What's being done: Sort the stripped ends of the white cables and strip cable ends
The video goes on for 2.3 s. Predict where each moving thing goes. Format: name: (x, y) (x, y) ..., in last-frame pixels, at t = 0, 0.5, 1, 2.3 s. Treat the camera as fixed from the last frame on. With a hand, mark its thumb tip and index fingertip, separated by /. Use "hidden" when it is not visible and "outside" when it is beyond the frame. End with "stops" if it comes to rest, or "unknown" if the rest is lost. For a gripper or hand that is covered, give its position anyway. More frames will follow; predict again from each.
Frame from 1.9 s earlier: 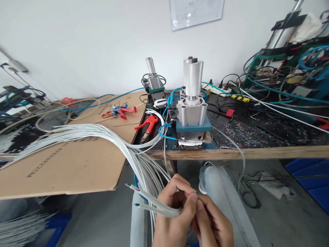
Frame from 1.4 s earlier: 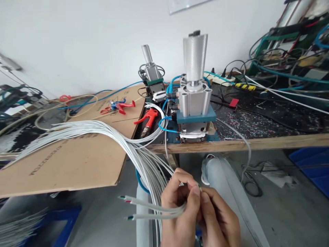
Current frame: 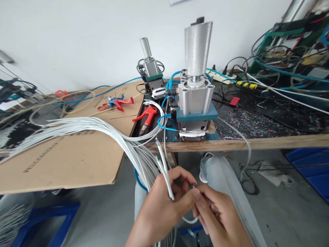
bunch of white cables: (167, 183) (163, 185) (162, 190) (166, 190)
left hand: (198, 186)/(194, 189) (196, 181)/(194, 187) (192, 177)/(189, 192) (197, 176)/(194, 189)
right hand: (193, 191)/(196, 215) (194, 191)/(189, 207) (195, 184)/(189, 206) (196, 186)/(193, 208)

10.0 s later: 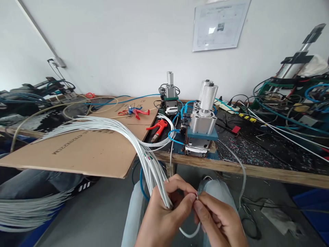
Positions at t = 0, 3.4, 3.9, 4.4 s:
bunch of white cables: (162, 191) (164, 215) (160, 205) (172, 201)
left hand: (199, 191)/(200, 200) (189, 192)/(192, 208) (194, 193)/(190, 207) (187, 210)/(185, 214)

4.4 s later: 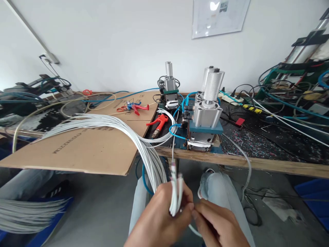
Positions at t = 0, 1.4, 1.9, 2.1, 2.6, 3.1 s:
bunch of white cables: (175, 197) (158, 202) (163, 216) (161, 206) (165, 192) (156, 186)
left hand: (191, 206)/(189, 210) (198, 197)/(194, 203) (197, 193)/(194, 207) (197, 191)/(195, 202) (200, 186)/(195, 199) (188, 170)/(186, 167)

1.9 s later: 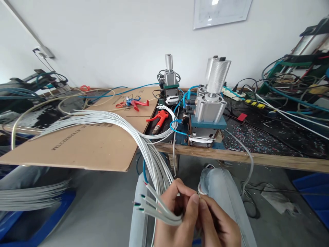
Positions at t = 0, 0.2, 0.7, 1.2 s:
bunch of white cables: (164, 213) (162, 204) (167, 188) (157, 183)
left hand: (199, 190)/(196, 204) (200, 187)/(197, 198) (202, 183)/(197, 196) (190, 166)/(188, 163)

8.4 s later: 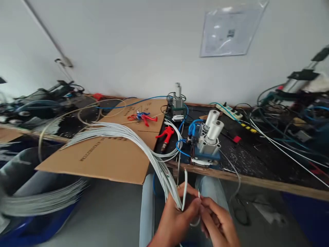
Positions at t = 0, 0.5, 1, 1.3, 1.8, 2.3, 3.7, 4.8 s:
bunch of white cables: (174, 192) (170, 193) (175, 191) (180, 188) (189, 198) (186, 196) (183, 202) (186, 197)
left hand: (203, 197)/(201, 201) (198, 191)/(198, 197) (196, 200)/(195, 202) (190, 206)/(193, 205) (200, 228)/(197, 224) (201, 207)/(198, 209) (204, 200)/(201, 209) (204, 202)/(201, 205)

